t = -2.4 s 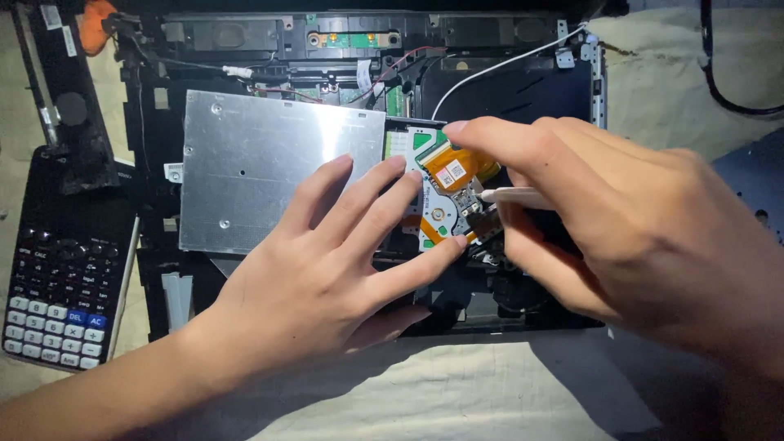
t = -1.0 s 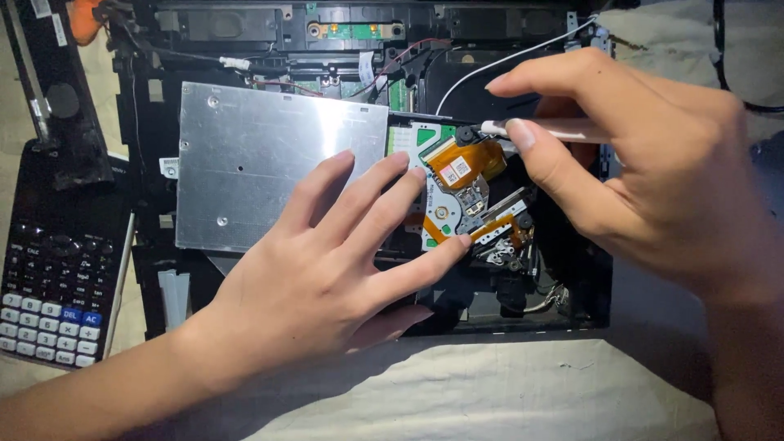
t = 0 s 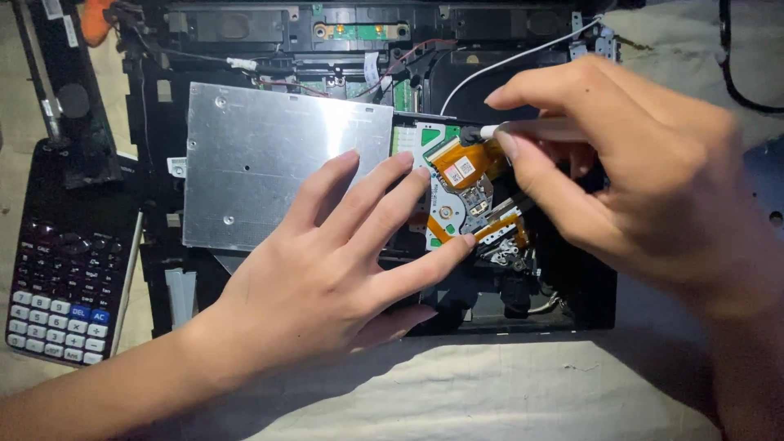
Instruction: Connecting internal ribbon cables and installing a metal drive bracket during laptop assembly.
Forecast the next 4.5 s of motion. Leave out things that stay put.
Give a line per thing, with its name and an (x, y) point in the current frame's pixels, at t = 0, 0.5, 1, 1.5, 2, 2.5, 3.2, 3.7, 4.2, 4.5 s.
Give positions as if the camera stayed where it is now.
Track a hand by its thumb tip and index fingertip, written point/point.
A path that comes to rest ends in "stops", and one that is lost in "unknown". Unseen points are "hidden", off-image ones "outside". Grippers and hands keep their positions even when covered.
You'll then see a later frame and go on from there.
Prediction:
white precision screwdriver: (545, 130) (539, 120) (544, 124) (545, 136) (630, 135) (611, 136) (607, 139) (601, 138) (592, 129) (578, 130)
left hand: (433, 298)/(463, 240) (431, 301)/(466, 239) (431, 300)/(467, 241) (429, 306)/(465, 242) (431, 305)/(467, 241) (430, 302)/(468, 240) (433, 297)/(468, 238) (431, 298)/(471, 239) (433, 282)/(464, 236) (416, 295)/(441, 245)
right hand: (507, 132)/(505, 110) (495, 121)/(498, 92) (504, 103)/(488, 64) (502, 130)/(491, 92) (556, 124)/(550, 88) (555, 130)/(553, 114) (549, 137)/(544, 124) (560, 149)/(531, 120) (555, 134)/(534, 88) (554, 137)/(530, 54)

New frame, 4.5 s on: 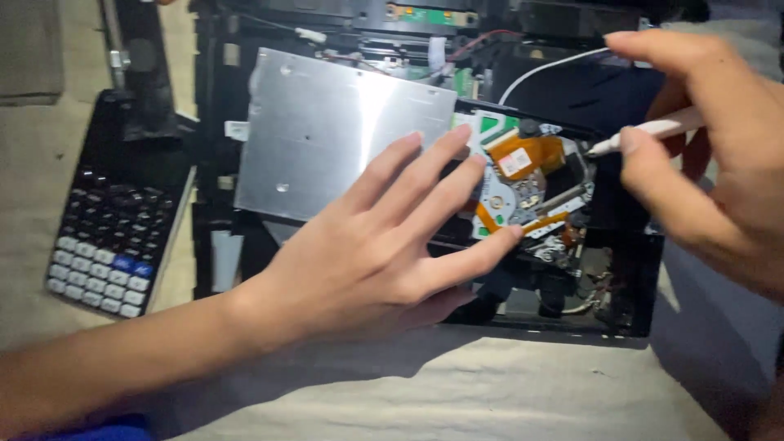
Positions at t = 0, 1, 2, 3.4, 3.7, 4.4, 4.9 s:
white precision screwdriver: (655, 130) (700, 139) (687, 142) (635, 133) (639, 135) outside outside
left hand: (471, 278)/(515, 226) (499, 277)/(496, 159) (503, 277)/(523, 168) (501, 274)/(525, 169) (500, 273)/(527, 169) (505, 331)/(512, 120) (384, 293)/(458, 128)
right hand: (630, 135)/(616, 51) (633, 120)/(632, 86) (642, 143)/(628, 99) (593, 98)/(588, 89) (601, 96)/(589, 83) (770, 57)/(769, 78) (782, 254)/outside

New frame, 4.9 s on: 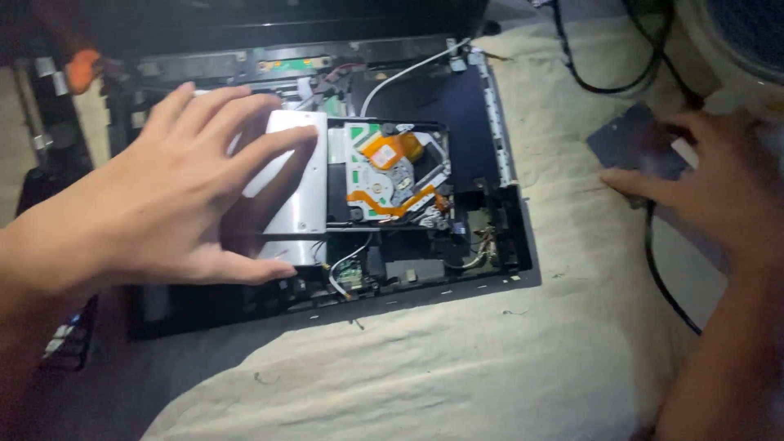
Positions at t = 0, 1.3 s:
white precision screwdriver: (686, 152) (531, 142)
gray metal drive cover plate: (637, 149) (457, 122)
left hand: (288, 278)/(308, 132) (323, 180)/(317, 122)
right hand: (608, 180)/(653, 123) (459, 202)/(476, 80)

